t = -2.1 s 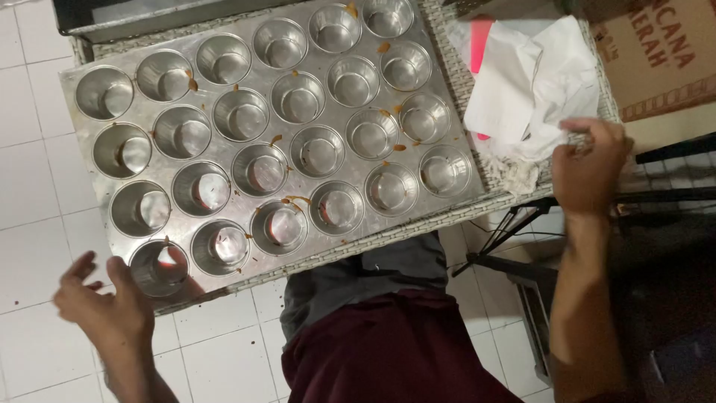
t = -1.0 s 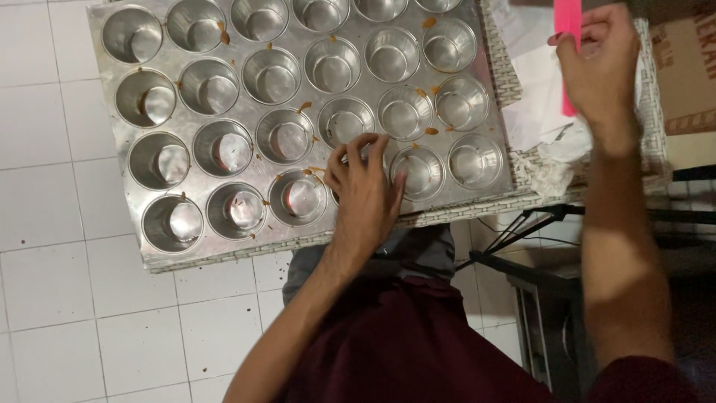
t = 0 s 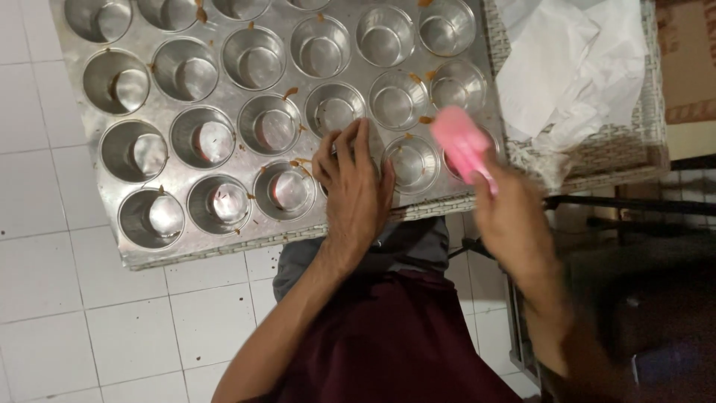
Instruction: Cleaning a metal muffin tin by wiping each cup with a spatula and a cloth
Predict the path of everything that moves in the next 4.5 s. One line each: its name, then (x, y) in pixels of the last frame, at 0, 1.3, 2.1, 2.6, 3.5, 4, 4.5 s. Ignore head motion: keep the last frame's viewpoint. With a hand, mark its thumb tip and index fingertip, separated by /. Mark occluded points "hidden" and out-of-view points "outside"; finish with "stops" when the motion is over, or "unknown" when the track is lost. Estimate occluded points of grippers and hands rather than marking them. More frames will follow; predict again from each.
pink spatula: (477, 163) (448, 165) (486, 109) (484, 106) (477, 139) (477, 189) (474, 181)
metal muffin tin: (295, 85) (292, 93) (300, 93) (297, 100) (308, 109) (298, 108) (291, 103)
left hand: (389, 164)/(367, 121) (385, 169)/(368, 125) (380, 179)/(369, 131) (379, 178)/(367, 134) (382, 179)/(370, 135) (380, 178)/(369, 135) (384, 174)/(365, 131)
right hand: (475, 178)/(477, 161) (451, 182)/(444, 166) (485, 127)/(491, 105) (484, 124)/(490, 99) (486, 152)/(487, 130) (467, 205)/(478, 171) (466, 201)/(460, 156)

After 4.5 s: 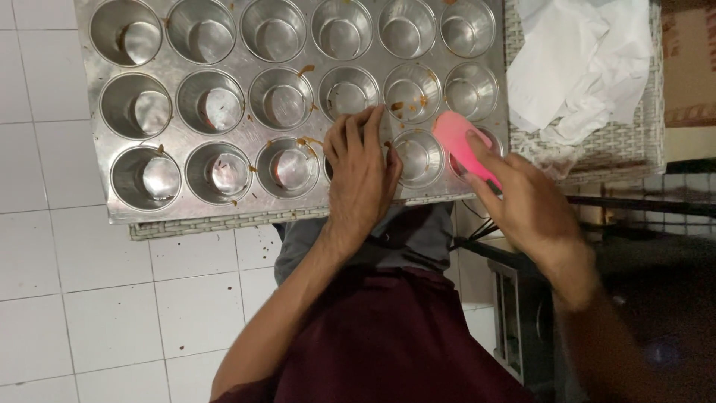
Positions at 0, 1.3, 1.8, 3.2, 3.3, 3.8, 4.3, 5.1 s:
pink spatula: (481, 166) (476, 55) (471, 16) outside (470, 2) outside outside (522, 62)
metal muffin tin: (311, 63) (314, 72) (316, 74) (314, 80) (315, 77) (318, 80) (317, 78) (319, 72)
left hand: (393, 153)/(378, 106) (394, 162)/(380, 114) (395, 163)/(381, 115) (396, 168)/(378, 120) (397, 166)/(379, 117) (397, 167)/(381, 118) (399, 165)/(381, 116) (397, 160)/(385, 115)
right hand: (473, 185)/(470, 139) (476, 69)/(479, 34) (469, 38)/outside (479, 9)/outside (475, 19)/outside (463, 7)/outside (472, 13)/outside (518, 83)/(518, 37)

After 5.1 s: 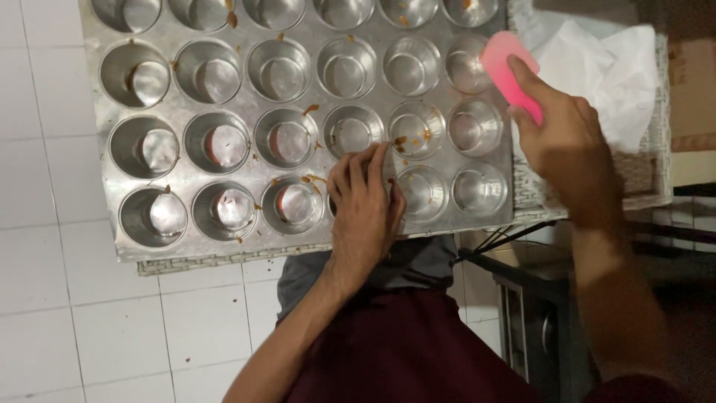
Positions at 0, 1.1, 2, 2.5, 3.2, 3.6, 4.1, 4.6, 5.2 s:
pink spatula: (521, 94) (491, 93) (463, 152) (461, 120) (490, 191) (410, 225) (418, 193) (382, 207) (392, 193)
metal muffin tin: (315, 102) (314, 100) (313, 99) (317, 102) (319, 104) (324, 100) (327, 101) (330, 105) (332, 109)
left hand: (395, 189)/(382, 144) (395, 187)/(380, 141) (395, 185)/(368, 137) (395, 187)/(373, 142) (411, 190)/(378, 139) (364, 237)/(324, 196) (354, 237)/(332, 214) (359, 241)/(336, 214) (353, 241)/(336, 227)
right hand: (518, 115)/(517, 69) (493, 115)/(488, 63) (472, 164)/(446, 127) (490, 130)/(458, 101) (491, 212)/(499, 151) (414, 246)/(406, 193) (424, 216)/(420, 189) (387, 231)/(380, 203) (403, 207)/(387, 159)

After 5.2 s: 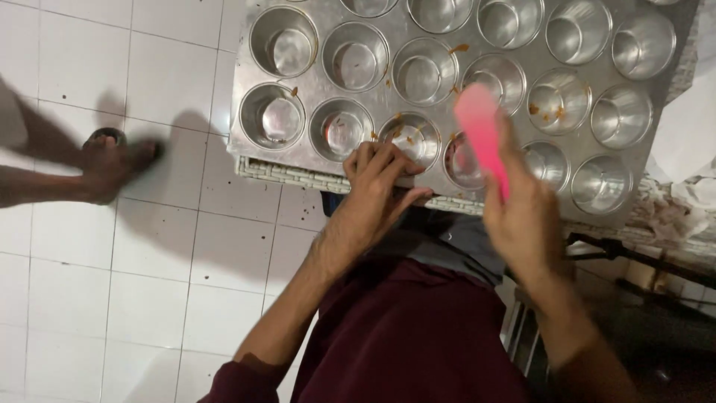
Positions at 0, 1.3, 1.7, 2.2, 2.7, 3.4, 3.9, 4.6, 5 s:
pink spatula: (491, 157) (485, 144) (505, 108) (488, 159) (486, 126) (470, 125) (484, 93) (460, 154) (505, 123)
left hand: (432, 194)/(420, 174) (431, 196)/(419, 172) (429, 195)/(420, 171) (449, 182)/(406, 96) (441, 174)/(409, 100) (440, 173)/(410, 97) (439, 171)/(408, 98) (431, 167)/(393, 97) (425, 164)/(388, 95)
right hand: (494, 175)/(504, 118) (488, 167)/(489, 98) (508, 133)/(518, 52) (493, 181)/(495, 118) (488, 154)/(500, 130) (467, 151)/(469, 95) (484, 121)/(478, 71) (471, 174)/(474, 126) (518, 142)/(504, 99)

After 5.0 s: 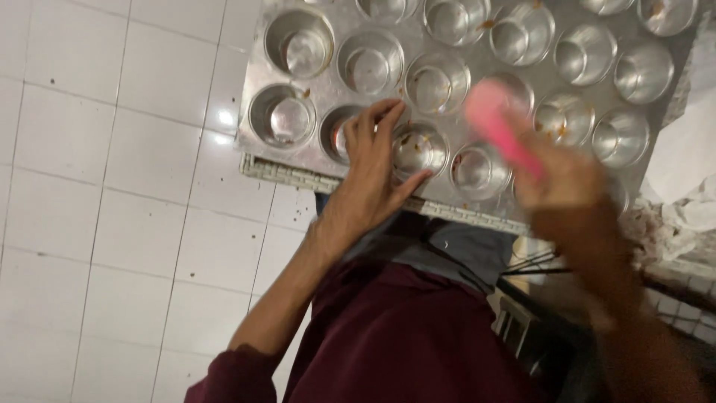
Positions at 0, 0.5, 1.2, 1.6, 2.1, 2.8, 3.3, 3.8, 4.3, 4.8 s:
pink spatula: (509, 139) (491, 170) (465, 109) (451, 83) (436, 138) (436, 151) (445, 159) (448, 165) (444, 166) (433, 192)
metal muffin tin: (479, 58) (480, 56) (487, 56) (487, 53) (484, 50) (484, 59) (493, 55) (495, 46) (480, 35) (492, 40)
left hand: (432, 172)/(403, 103) (423, 169)/(403, 102) (403, 171)/(383, 141) (404, 173)/(383, 145) (400, 172)/(381, 145) (405, 185)/(376, 146) (399, 186)/(382, 152) (399, 184)/(380, 145) (406, 186)/(384, 144) (382, 180)/(355, 132)
right hand: (521, 157)/(509, 116) (493, 193)/(480, 140) (468, 138)/(455, 77) (452, 108)/(436, 52) (456, 155)/(426, 105) (456, 184)/(440, 156) (467, 187)/(448, 161) (462, 181)/(437, 135) (460, 193)/(436, 138) (439, 218)/(426, 161)

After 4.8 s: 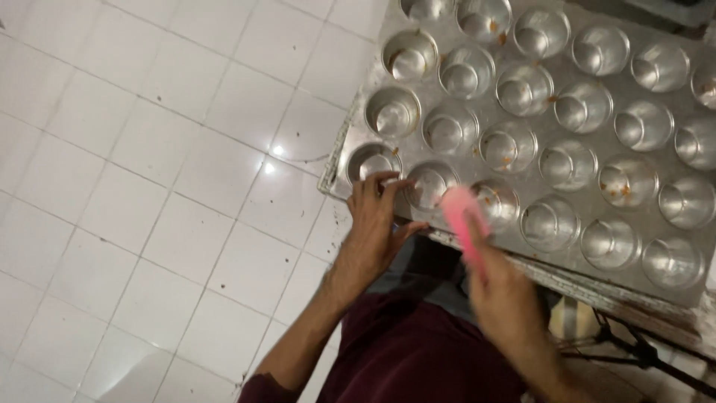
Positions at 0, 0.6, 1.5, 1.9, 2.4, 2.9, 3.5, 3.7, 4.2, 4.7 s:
pink spatula: (473, 246) (487, 239) (459, 229) (451, 160) (462, 172) (448, 177) (470, 162) (471, 138) (456, 137) (470, 118)
metal muffin tin: (546, 125) (563, 117) (557, 128) (547, 130) (544, 131) (548, 131) (546, 135) (551, 135) (557, 135) (557, 143)
left hand: (428, 228)/(411, 182) (438, 220)/(423, 166) (422, 203)/(402, 160) (380, 166)/(371, 133) (377, 162)/(375, 132) (378, 164)/(376, 131) (390, 158)/(381, 126) (393, 157)/(383, 124) (396, 157)/(387, 125) (397, 163)/(393, 130)
right hand: (475, 272)/(470, 217) (474, 246)/(490, 200) (447, 241)/(452, 192) (455, 169)/(451, 119) (471, 188)/(463, 139) (460, 194)/(451, 150) (476, 175)/(461, 128) (478, 149)/(465, 101) (465, 148)/(439, 118) (488, 127)/(452, 102)

